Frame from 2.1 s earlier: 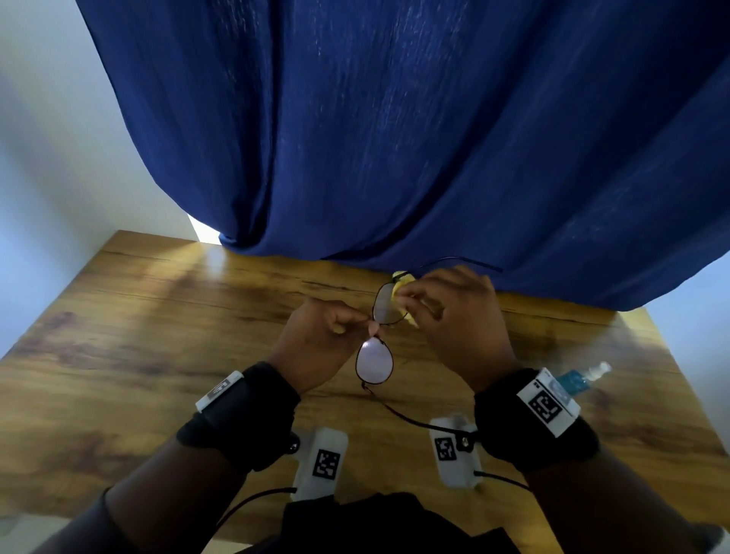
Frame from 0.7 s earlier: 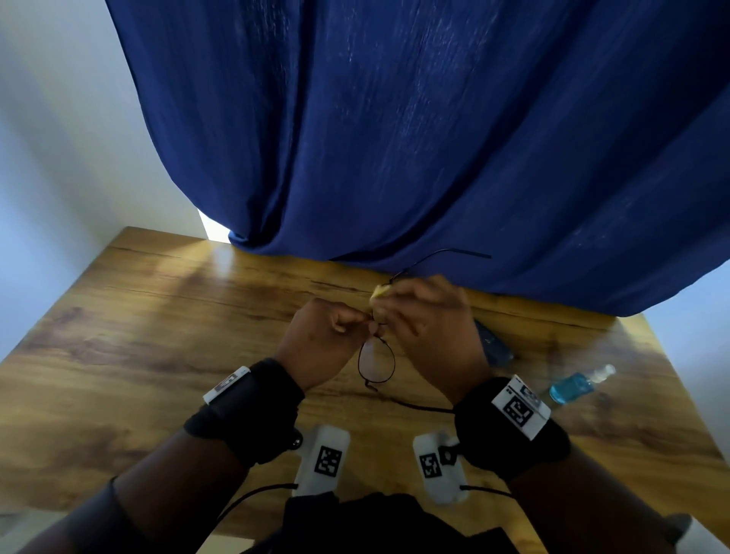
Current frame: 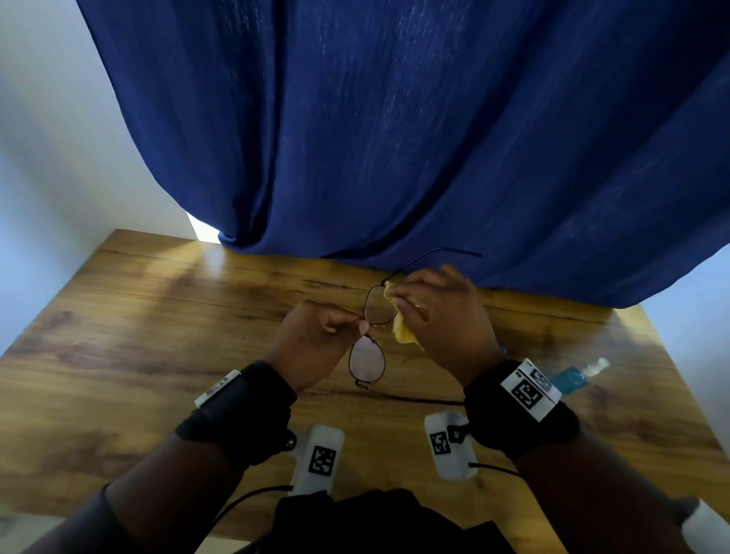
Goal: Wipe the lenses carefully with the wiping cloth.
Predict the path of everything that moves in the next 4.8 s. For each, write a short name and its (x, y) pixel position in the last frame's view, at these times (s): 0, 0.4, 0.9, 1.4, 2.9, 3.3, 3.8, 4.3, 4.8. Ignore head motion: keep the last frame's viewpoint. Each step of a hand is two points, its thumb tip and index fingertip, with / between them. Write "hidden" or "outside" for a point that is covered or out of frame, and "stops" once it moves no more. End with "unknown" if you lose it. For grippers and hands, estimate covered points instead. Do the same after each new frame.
thin black-framed glasses: (373, 330) (387, 332) (389, 321) (393, 298) (397, 288) (387, 270) (392, 273) (387, 273) (379, 266)
yellow wiping cloth: (400, 320) (400, 291) (405, 308) (442, 304) (399, 312) (389, 312) (407, 314) (407, 331) (386, 313)
left hand: (363, 324)/(373, 330) (379, 325)/(388, 331) (377, 313)/(389, 319) (381, 291)/(395, 297) (387, 279)/(390, 305) (373, 270)/(384, 295) (375, 269)/(389, 293) (371, 266)/(383, 293) (367, 263)/(379, 295)
right hand: (394, 299)/(388, 297) (400, 296)/(391, 293) (414, 297)/(410, 295) (465, 278)/(464, 257) (403, 319)/(394, 313) (415, 338)/(380, 320) (438, 330)/(410, 320) (453, 337)/(422, 332) (404, 339)/(388, 323)

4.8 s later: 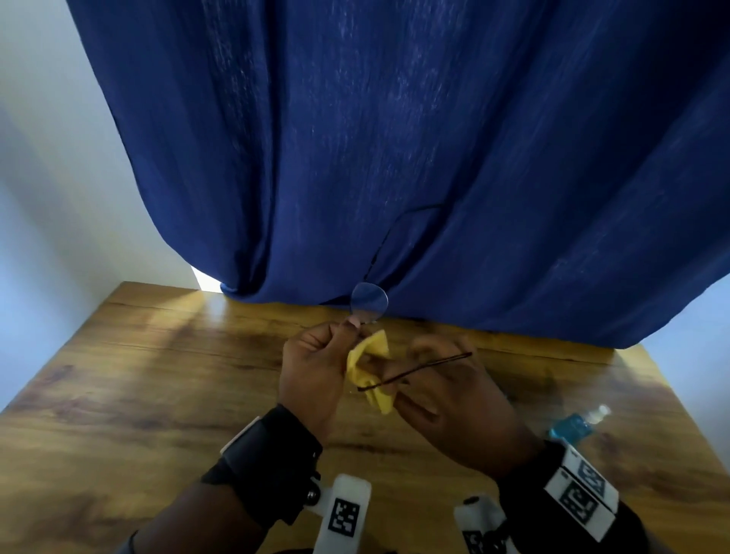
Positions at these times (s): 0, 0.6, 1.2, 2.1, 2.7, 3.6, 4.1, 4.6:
thin black-framed glasses: (365, 321) (396, 329) (397, 329) (389, 349) (372, 411) (404, 378) (406, 372) (416, 387)
yellow wiping cloth: (372, 368) (404, 362) (403, 374) (445, 331) (400, 393) (417, 374) (421, 391) (425, 408)
left hand: (354, 319)/(366, 349) (395, 350)/(393, 353) (384, 361)/(390, 362) (370, 349)/(384, 347) (390, 373)/(378, 388) (365, 348)/(377, 344) (364, 337)/(378, 335) (375, 348)/(386, 348)
right hand: (390, 394)/(374, 378) (414, 322)/(417, 301) (389, 343)/(388, 341) (461, 323)/(445, 334) (399, 381)/(391, 370) (412, 375)/(421, 331) (420, 367)/(409, 365) (422, 371)/(430, 408)

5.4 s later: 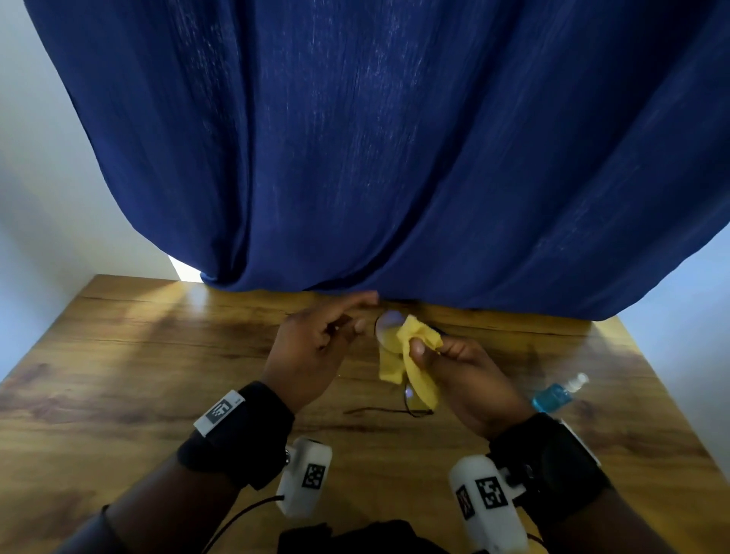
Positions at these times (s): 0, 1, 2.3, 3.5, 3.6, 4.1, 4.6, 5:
thin black-framed glasses: (397, 348) (407, 317) (418, 305) (410, 286) (413, 284) (422, 302) (398, 341) (390, 340)
yellow wiping cloth: (411, 356) (426, 324) (533, 273) (515, 322) (463, 343) (431, 313) (422, 347) (415, 349)
left hand: (363, 317)/(372, 293) (409, 370)/(412, 385) (380, 339)/(393, 351) (373, 327)/(384, 331) (380, 334)/(394, 338) (400, 357)/(412, 362) (388, 340)/(398, 328) (384, 338)/(400, 340)
right hand: (414, 340)/(397, 354) (425, 310)/(406, 316) (521, 290)/(517, 273) (519, 331)/(507, 342) (477, 344)/(463, 339) (438, 313)/(419, 306) (418, 338)/(408, 332) (418, 335)/(403, 343)

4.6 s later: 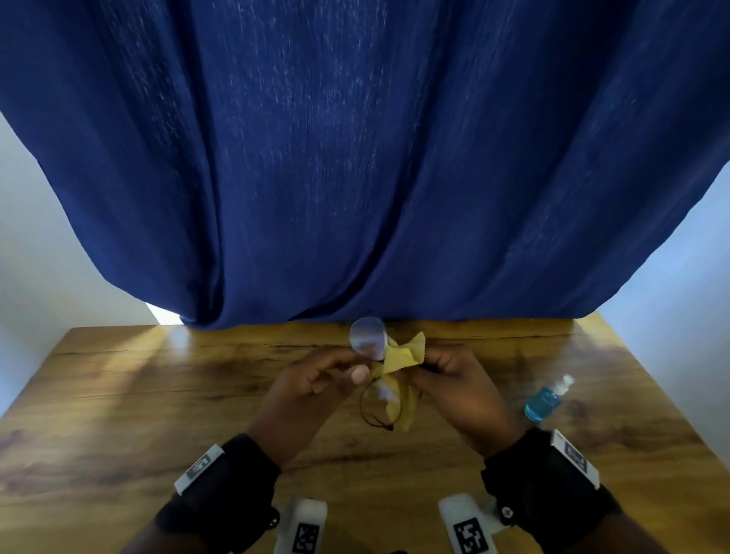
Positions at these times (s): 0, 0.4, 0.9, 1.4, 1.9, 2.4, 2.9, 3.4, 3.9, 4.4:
thin black-framed glasses: (375, 369) (368, 369) (361, 408) (367, 420) (313, 338) (375, 347) (378, 354) (375, 343) (363, 352) (369, 363)
yellow wiping cloth: (400, 372) (393, 375) (421, 346) (375, 358) (373, 400) (401, 369) (389, 382) (397, 378) (384, 399) (422, 343)
left hand: (363, 371)/(373, 356) (361, 367)/(379, 367) (371, 406)/(382, 386) (385, 408)/(386, 372) (368, 409)/(359, 315) (371, 360)/(375, 350) (373, 363)/(383, 357) (369, 350)/(382, 344) (359, 360)/(371, 359) (362, 360)/(370, 362)
right hand: (395, 364)/(385, 359) (395, 360)/(381, 370) (423, 338)/(417, 324) (383, 382)/(374, 372) (374, 415)/(375, 402) (409, 360)/(389, 361) (376, 379)/(371, 371) (372, 385)/(378, 369) (359, 393)/(367, 385) (443, 315)/(431, 342)

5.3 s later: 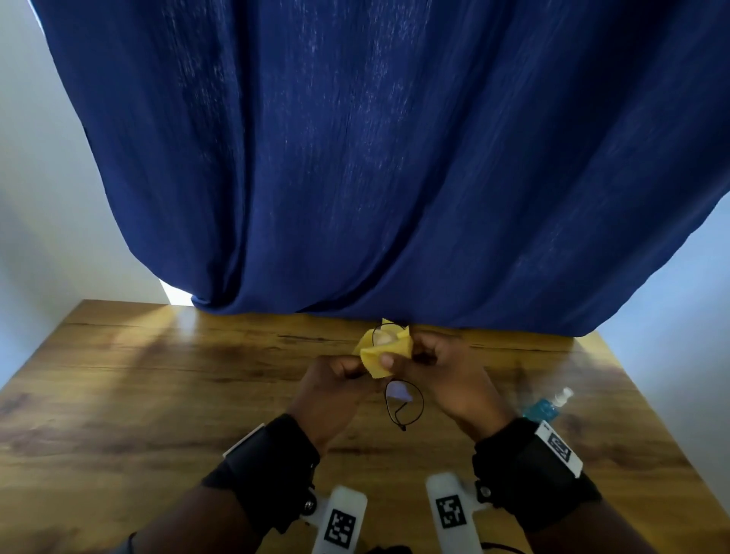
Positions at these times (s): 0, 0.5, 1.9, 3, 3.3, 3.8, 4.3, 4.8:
thin black-framed glasses: (396, 380) (406, 383) (422, 365) (427, 376) (415, 358) (374, 353) (345, 327) (412, 334)
yellow wiping cloth: (384, 348) (404, 348) (427, 317) (447, 344) (432, 333) (389, 332) (376, 327) (423, 357)
left hand: (390, 370)/(397, 371) (404, 376)/(405, 385) (426, 350)/(419, 361) (424, 358)/(428, 370) (412, 345)/(421, 352) (367, 343)/(374, 349) (334, 322)/(348, 328) (400, 335)/(405, 328)
right hand: (384, 352)/(383, 344) (406, 340)/(395, 355) (415, 304)/(430, 335) (431, 342)/(431, 337) (437, 322)/(420, 327) (390, 329)/(386, 330) (375, 345)/(367, 335) (416, 352)/(401, 337)

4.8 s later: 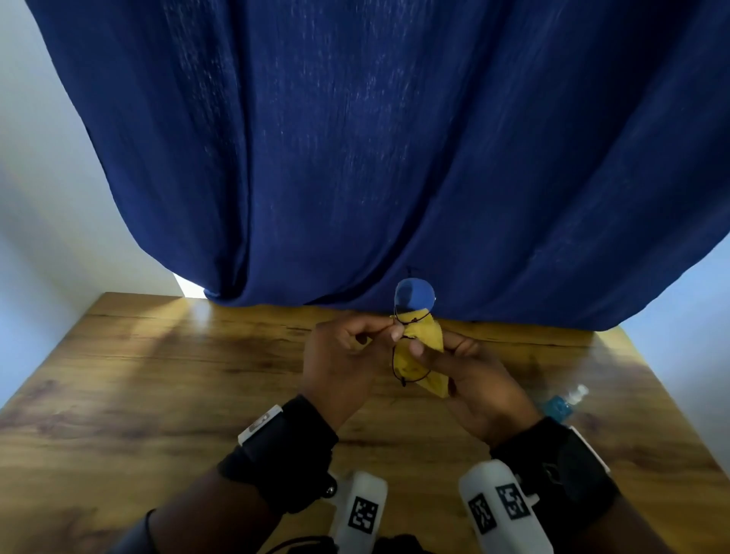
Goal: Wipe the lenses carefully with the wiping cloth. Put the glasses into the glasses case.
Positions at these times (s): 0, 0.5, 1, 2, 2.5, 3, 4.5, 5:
thin black-framed glasses: (408, 329) (391, 329) (388, 328) (386, 323) (408, 323) (394, 328) (402, 410) (401, 441)
yellow wiping cloth: (421, 352) (466, 320) (396, 346) (396, 371) (398, 374) (402, 373) (534, 462) (518, 442)
left hand: (396, 330)/(401, 323) (378, 327)/(386, 330) (372, 337)/(379, 331) (376, 333)/(384, 329) (392, 328)/(397, 320) (377, 323)/(382, 322) (400, 420)/(391, 426) (394, 455)/(392, 463)
right hand: (414, 348)/(400, 332) (471, 302)/(455, 309) (384, 343)/(394, 341) (384, 352)/(400, 338) (401, 348)/(390, 342) (407, 351)/(396, 344) (528, 451)/(540, 456) (474, 452)/(474, 457)

